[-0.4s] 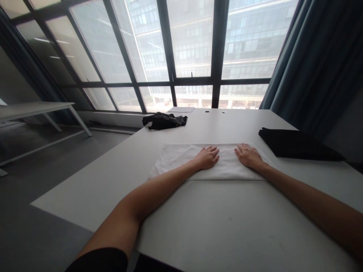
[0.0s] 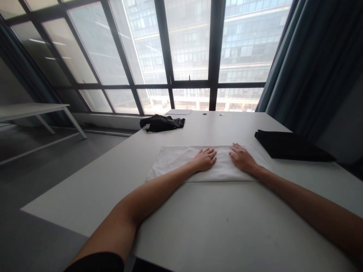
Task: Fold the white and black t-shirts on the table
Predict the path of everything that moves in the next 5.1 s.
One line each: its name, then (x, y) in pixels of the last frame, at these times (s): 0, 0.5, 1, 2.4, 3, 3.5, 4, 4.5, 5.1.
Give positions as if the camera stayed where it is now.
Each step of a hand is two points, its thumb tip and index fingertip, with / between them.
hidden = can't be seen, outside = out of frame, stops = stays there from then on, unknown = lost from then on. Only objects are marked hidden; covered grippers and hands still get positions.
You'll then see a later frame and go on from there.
left hand: (217, 158)/(218, 152) (217, 159)/(218, 152) (217, 158)/(218, 152) (217, 158)/(218, 152) (217, 158)/(218, 152) (217, 158)/(218, 152) (217, 158)/(218, 152) (217, 158)/(218, 152) (236, 172)/(239, 164)
right hand: (230, 152)/(229, 147) (233, 151)/(234, 147) (225, 155)/(224, 148) (228, 153)/(228, 148) (237, 147)/(236, 141) (229, 153)/(228, 149) stops

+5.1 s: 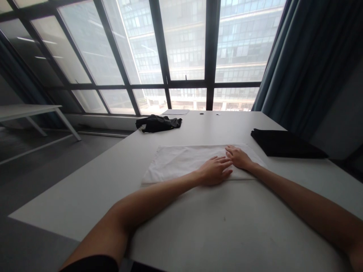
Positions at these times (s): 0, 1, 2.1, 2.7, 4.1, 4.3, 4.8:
left hand: (233, 172)/(236, 164) (236, 187)/(243, 175) (195, 150)/(191, 145) (168, 149)/(168, 146) (182, 158)/(183, 150) (185, 157)/(187, 149) (202, 184)/(211, 170)
right hand: (227, 152)/(224, 149) (225, 154)/(223, 148) (235, 149)/(235, 145) (235, 149)/(235, 145) (235, 149)/(234, 145) (235, 149)/(235, 145) (217, 162)/(211, 152)

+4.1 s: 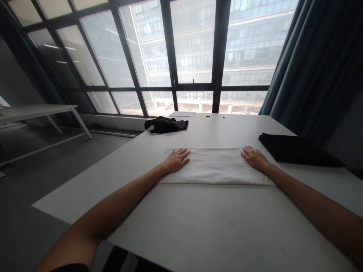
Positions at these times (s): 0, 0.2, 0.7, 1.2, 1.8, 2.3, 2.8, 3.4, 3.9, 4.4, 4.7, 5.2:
left hand: (189, 159)/(190, 152) (192, 158)/(194, 150) (209, 186)/(219, 173) (211, 192)/(222, 178) (212, 185)/(220, 173) (171, 161)/(173, 155) (183, 157)/(186, 150) (184, 154)/(184, 149) (164, 147)/(163, 150) (168, 154)/(166, 153) (169, 155)/(168, 146) (180, 151)/(183, 140)
right hand: (242, 153)/(241, 149) (242, 153)/(242, 149) (224, 165)/(218, 155) (220, 174)/(214, 163) (219, 174)/(214, 163) (219, 174)/(214, 164) (205, 158)/(203, 150) (199, 155)/(203, 149) (200, 155)/(203, 150) (200, 155)/(203, 150) (200, 155)/(202, 150) (190, 152)/(186, 150)

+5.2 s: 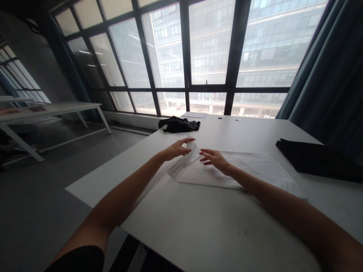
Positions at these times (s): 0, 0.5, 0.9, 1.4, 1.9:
white t-shirt: (226, 169) (233, 170) (234, 170) (234, 166) hidden
left hand: (193, 151)/(196, 140) (202, 160)/(203, 145) (203, 161)/(206, 147) (197, 149)/(201, 146) (214, 160)/(219, 157)
right hand: (202, 153)/(199, 151) (203, 156)/(201, 155) (202, 158)/(203, 153) (223, 141)/(222, 137) unknown

